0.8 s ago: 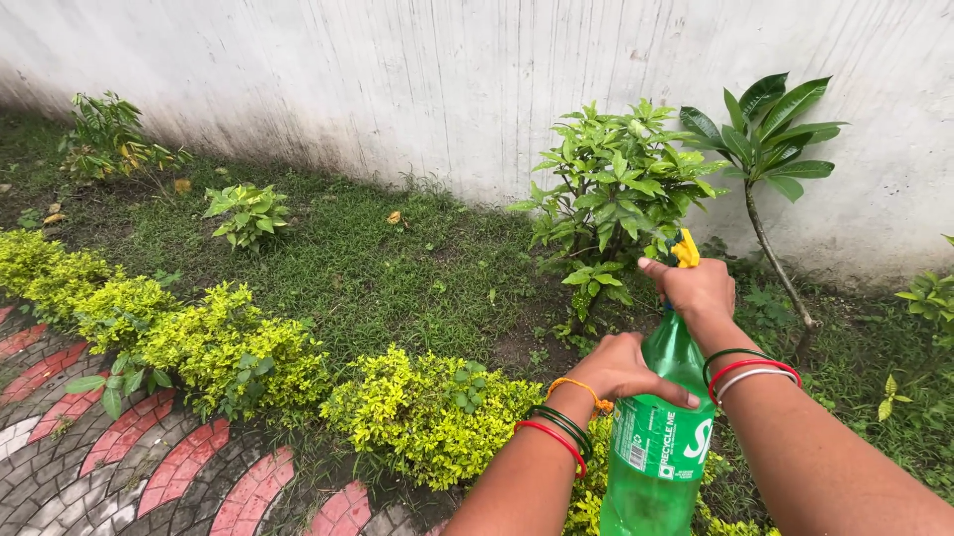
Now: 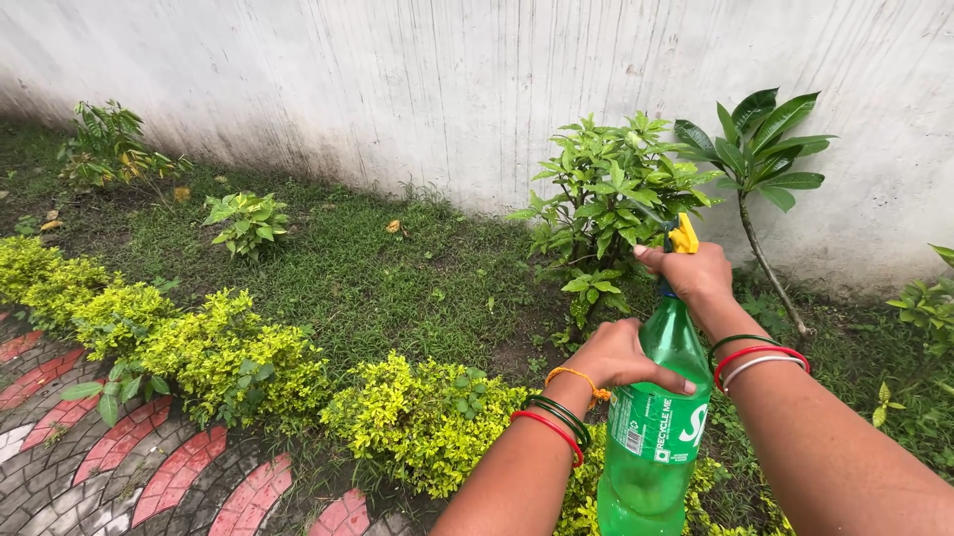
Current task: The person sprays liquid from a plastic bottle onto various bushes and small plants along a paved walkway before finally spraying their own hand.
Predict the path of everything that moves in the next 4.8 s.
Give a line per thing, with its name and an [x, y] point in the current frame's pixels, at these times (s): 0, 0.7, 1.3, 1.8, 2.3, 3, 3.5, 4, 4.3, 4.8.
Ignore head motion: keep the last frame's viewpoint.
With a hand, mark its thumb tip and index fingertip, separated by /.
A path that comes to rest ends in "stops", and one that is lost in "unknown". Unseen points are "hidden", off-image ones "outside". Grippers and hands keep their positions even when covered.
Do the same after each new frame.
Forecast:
green plastic spray bottle with yellow nozzle: [659, 408] [675, 426] [709, 486] [700, 508] [646, 530] [553, 474] [528, 389] [508, 336] [492, 316] [488, 314]
left hand: [683, 393]/[642, 353] [703, 409]/[655, 366] [745, 489]/[682, 413] [737, 519]/[677, 435] outside/[636, 456] [563, 475]/[558, 403] [531, 372]/[531, 330] [504, 314]/[514, 288] [479, 295]/[505, 278] [475, 289]/[503, 263]
right hand: [639, 253]/[671, 270] [644, 252]/[673, 287] [663, 297]/[689, 298] [661, 308]/[688, 316] [630, 328]/[659, 330] [577, 288]/[601, 324] [555, 248]/[583, 269] [541, 216]/[557, 239] [540, 205]/[553, 232] [542, 201]/[571, 225]

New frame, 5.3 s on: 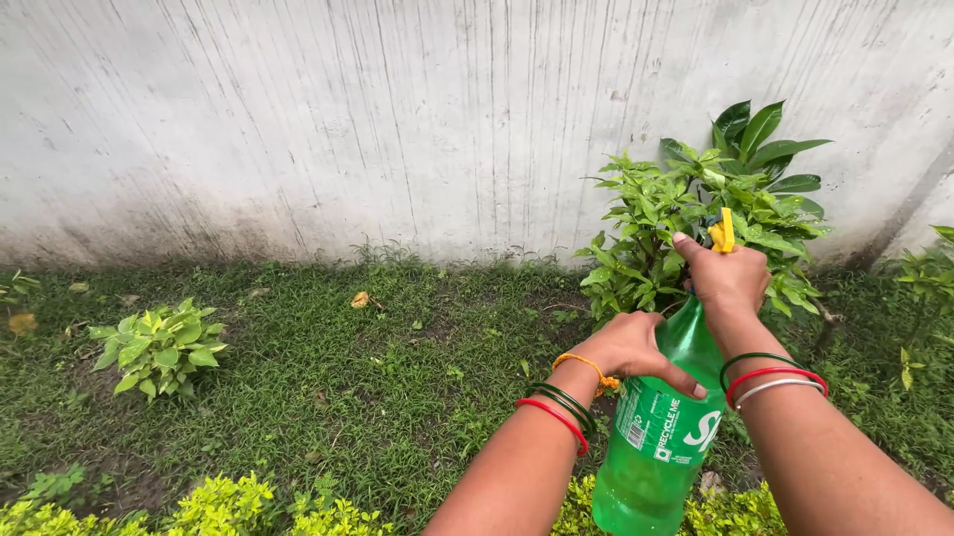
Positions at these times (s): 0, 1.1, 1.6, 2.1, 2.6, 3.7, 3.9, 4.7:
green plastic spray bottle with yellow nozzle: [671, 402] [577, 386] [619, 493] outside outside outside outside outside
left hand: [690, 396]/[658, 335] [612, 388]/[613, 336] [657, 477]/[646, 402] outside outside outside outside outside
right hand: [677, 240]/[696, 262] [633, 260]/[648, 265] [669, 315]/[687, 325] [739, 512]/[768, 481] outside outside outside outside

